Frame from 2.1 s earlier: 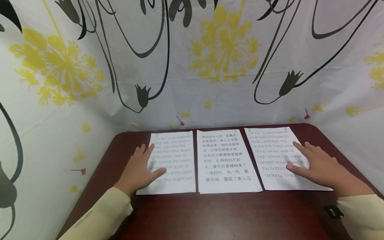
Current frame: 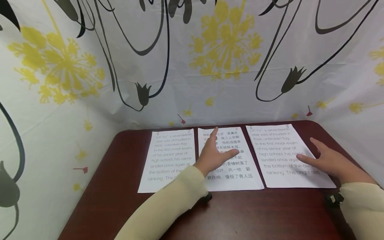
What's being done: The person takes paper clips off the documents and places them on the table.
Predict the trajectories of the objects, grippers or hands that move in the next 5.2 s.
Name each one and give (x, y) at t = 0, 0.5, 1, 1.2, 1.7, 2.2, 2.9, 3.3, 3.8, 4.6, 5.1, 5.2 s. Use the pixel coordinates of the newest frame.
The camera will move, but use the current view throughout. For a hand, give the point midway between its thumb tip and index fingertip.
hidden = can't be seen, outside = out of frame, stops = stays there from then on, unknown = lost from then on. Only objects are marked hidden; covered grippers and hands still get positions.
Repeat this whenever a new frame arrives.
red paper clip: (287, 126) (287, 126) (287, 126) (287, 126) (287, 126) (287, 126) (288, 126) (288, 125) (288, 123) (286, 123) (285, 115) (284, 114)
left hand: (231, 137) (250, 137) (261, 141) (264, 142) (268, 142) (267, 142) (268, 143) (268, 142) (270, 142) (267, 146) (264, 144) (264, 144)

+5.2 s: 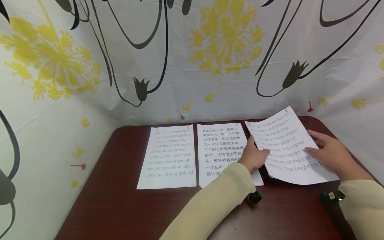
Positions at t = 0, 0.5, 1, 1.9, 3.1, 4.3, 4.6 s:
English text document: (286, 147) (280, 143) (273, 141) (255, 138) (242, 140) (225, 152) (226, 152)
red paper clip: (286, 111) (284, 104) (281, 98) (266, 91) (266, 90) (258, 105) (258, 105)
green paper clip: (250, 123) (245, 118) (238, 110) (219, 103) (207, 98) (192, 108) (192, 108)
left hand: (264, 141) (257, 134) (246, 125) (222, 113) (210, 111) (194, 123) (194, 124)
right hand: (313, 140) (309, 136) (304, 134) (288, 133) (277, 123) (264, 106) (260, 105)

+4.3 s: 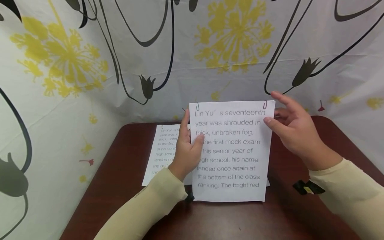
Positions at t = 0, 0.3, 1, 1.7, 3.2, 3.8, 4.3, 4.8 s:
red paper clip: (265, 105) (265, 105) (265, 107) (263, 106) (271, 97) (277, 98) (287, 106) (285, 120)
right hand: (272, 105) (267, 105) (263, 107) (262, 106) (271, 94) (277, 95) (287, 107) (286, 121)

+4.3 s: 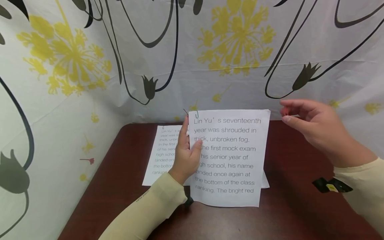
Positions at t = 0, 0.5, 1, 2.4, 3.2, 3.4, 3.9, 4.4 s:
red paper clip: (284, 111) (283, 125) (282, 139) (275, 171) (273, 187) (272, 189) (273, 192) (273, 195)
right hand: (284, 112) (283, 125) (282, 139) (275, 171) (274, 187) (273, 188) (273, 192) (273, 195)

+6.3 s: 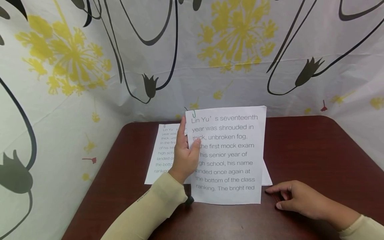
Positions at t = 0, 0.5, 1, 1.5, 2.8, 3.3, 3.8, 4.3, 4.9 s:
right hand: (274, 200) (276, 178) (283, 150) (279, 133) (224, 115) (207, 114) (199, 115) stops

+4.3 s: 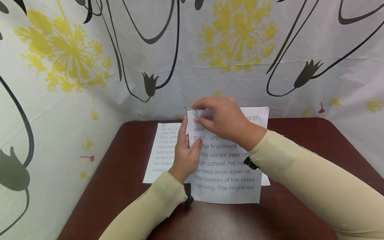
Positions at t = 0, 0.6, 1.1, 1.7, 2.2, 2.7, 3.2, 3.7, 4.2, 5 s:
green paper clip: (196, 113) (197, 114) (196, 113) (197, 107) (202, 101) (220, 99) (245, 106) (261, 127) (279, 145) (287, 170)
right hand: (198, 114) (198, 115) (198, 112) (199, 106) (204, 101) (220, 100) (243, 107) (262, 129) (280, 147) (288, 170)

